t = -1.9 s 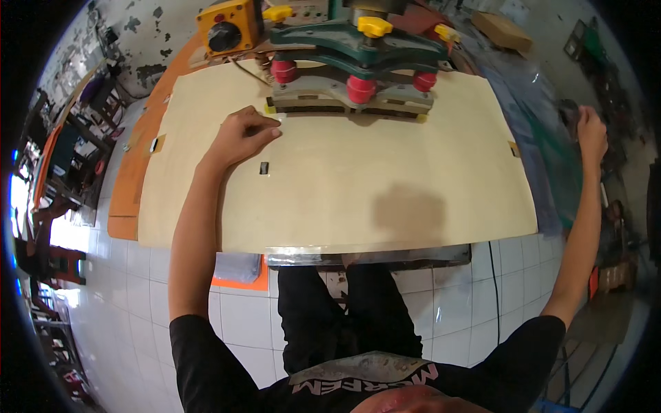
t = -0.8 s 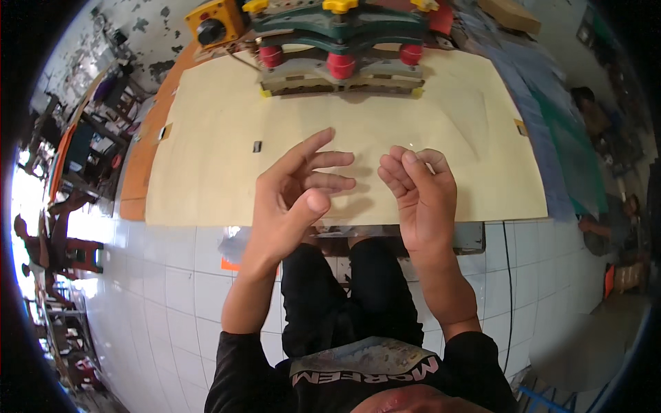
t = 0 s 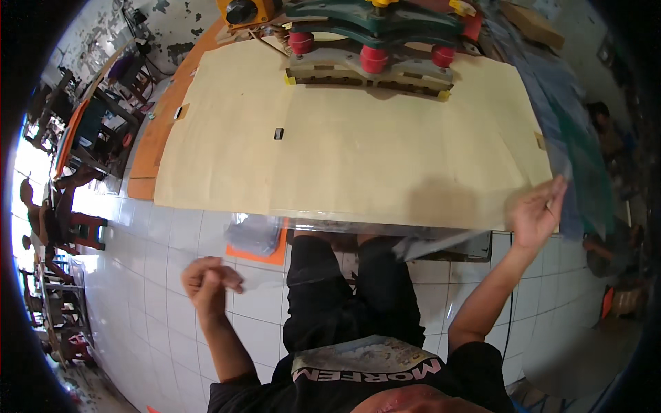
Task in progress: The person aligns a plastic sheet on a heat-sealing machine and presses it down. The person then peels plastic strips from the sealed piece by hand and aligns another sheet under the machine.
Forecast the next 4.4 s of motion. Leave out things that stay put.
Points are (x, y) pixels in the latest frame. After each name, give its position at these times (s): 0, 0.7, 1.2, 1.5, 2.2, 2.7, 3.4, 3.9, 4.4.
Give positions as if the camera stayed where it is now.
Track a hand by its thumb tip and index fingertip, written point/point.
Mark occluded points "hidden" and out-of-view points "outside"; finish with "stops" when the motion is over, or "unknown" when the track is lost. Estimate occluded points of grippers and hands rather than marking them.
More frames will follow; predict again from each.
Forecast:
clear plastic sheet: (382, 237) (358, 218) (356, 171) (348, 169) (347, 169) (367, 169) (360, 165) stops
left hand: (210, 271)/(218, 259) (141, 205)/(149, 200) (169, 114)/(172, 115) (178, 113)/(175, 113) (199, 106)/(191, 99) (206, 114)/(199, 106) (219, 113)/(202, 100) (220, 113)/(199, 102) (224, 110)/(205, 101)
right hand: (562, 187)/(560, 178) (590, 216)/(587, 207) (535, 139)/(533, 141) (540, 137)/(550, 133) (541, 139)/(549, 137) (500, 134)/(520, 127) (496, 135)/(514, 121) (497, 135)/(516, 124) (503, 135)/(522, 127)

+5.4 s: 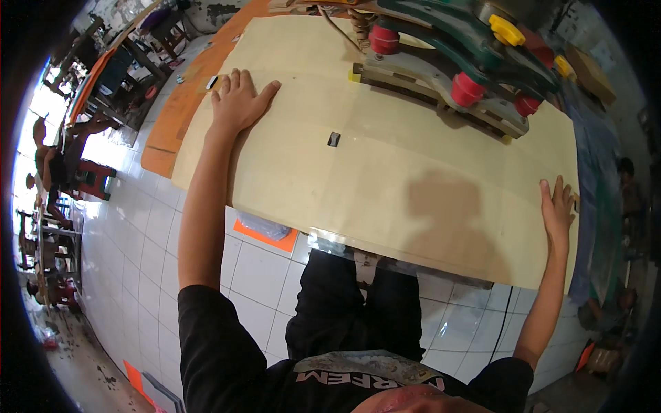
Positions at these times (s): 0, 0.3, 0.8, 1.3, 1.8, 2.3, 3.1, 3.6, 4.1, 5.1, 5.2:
left hand: (276, 86)/(241, 72) (263, 88)/(233, 73) unknown

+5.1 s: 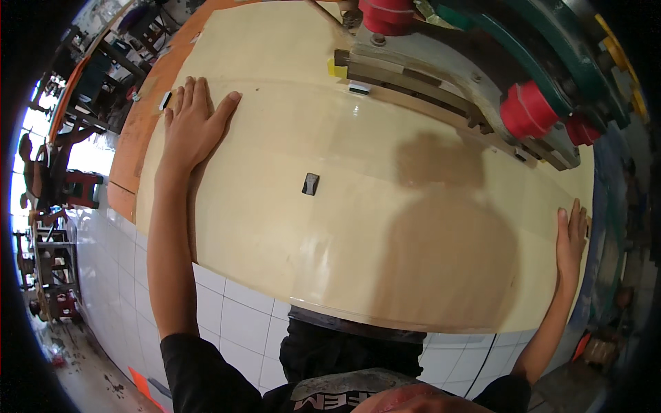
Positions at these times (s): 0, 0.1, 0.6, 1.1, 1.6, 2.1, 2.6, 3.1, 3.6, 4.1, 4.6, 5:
clear plastic sheet: (408, 222) (405, 220) (403, 219) (396, 217) (392, 215) (387, 214) (388, 214) (388, 214) (395, 215) (405, 217) stops

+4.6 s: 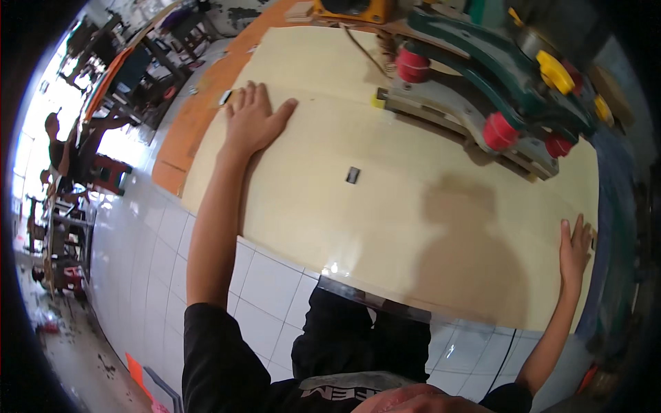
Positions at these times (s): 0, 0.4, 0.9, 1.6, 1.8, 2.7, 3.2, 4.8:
clear plastic sheet: (423, 222) (423, 221) (407, 218) (407, 213) (408, 211) (420, 200) (435, 215) (435, 215)
left hand: (292, 104)/(256, 85) (292, 102)/(258, 84) (276, 98)/(249, 80) (282, 98)/(250, 80) (283, 98)/(251, 80) unknown

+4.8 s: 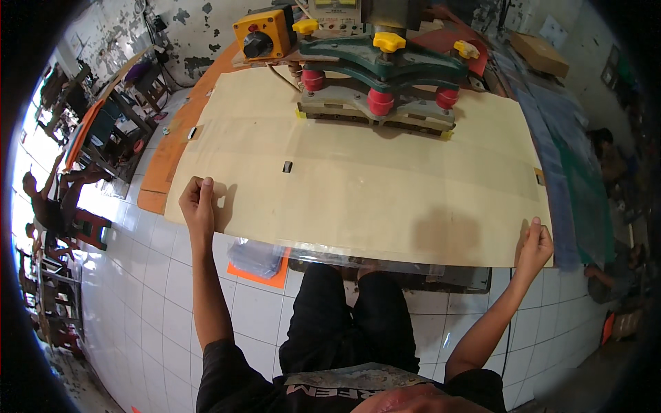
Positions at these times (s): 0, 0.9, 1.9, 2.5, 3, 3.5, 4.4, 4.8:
clear plastic sheet: (367, 194) (367, 194) (367, 194) (369, 196) (358, 195) (346, 192) (367, 196) (365, 197)
left hand: (207, 177)/(210, 194) (207, 178)/(210, 195) (216, 178)/(218, 194) (218, 178)/(220, 194) (219, 178)/(221, 192) stops

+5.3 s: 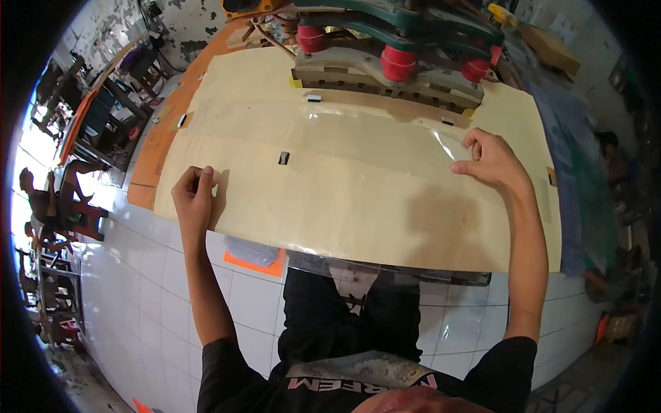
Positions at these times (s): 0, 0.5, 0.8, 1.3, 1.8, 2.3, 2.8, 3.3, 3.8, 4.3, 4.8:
clear plastic sheet: (364, 191) (358, 186) (375, 193) (401, 171) (397, 177) (380, 175) (376, 176) stops
left hand: (208, 167)/(211, 182) (208, 168)/(210, 180) (238, 154)/(228, 142) (341, 116)/(338, 117) (348, 116)/(353, 108) (343, 125)/(347, 114) (344, 121)/(343, 116) stops
right hand: (457, 171)/(471, 151) (481, 154)/(483, 149) (521, 143)/(519, 138) (537, 145)/(532, 145) (551, 134)/(548, 122) (384, 108)/(367, 84) (379, 104)/(385, 109) (375, 101)/(391, 109) (379, 112)/(361, 93) (380, 114)/(362, 95) (381, 109)/(352, 93)

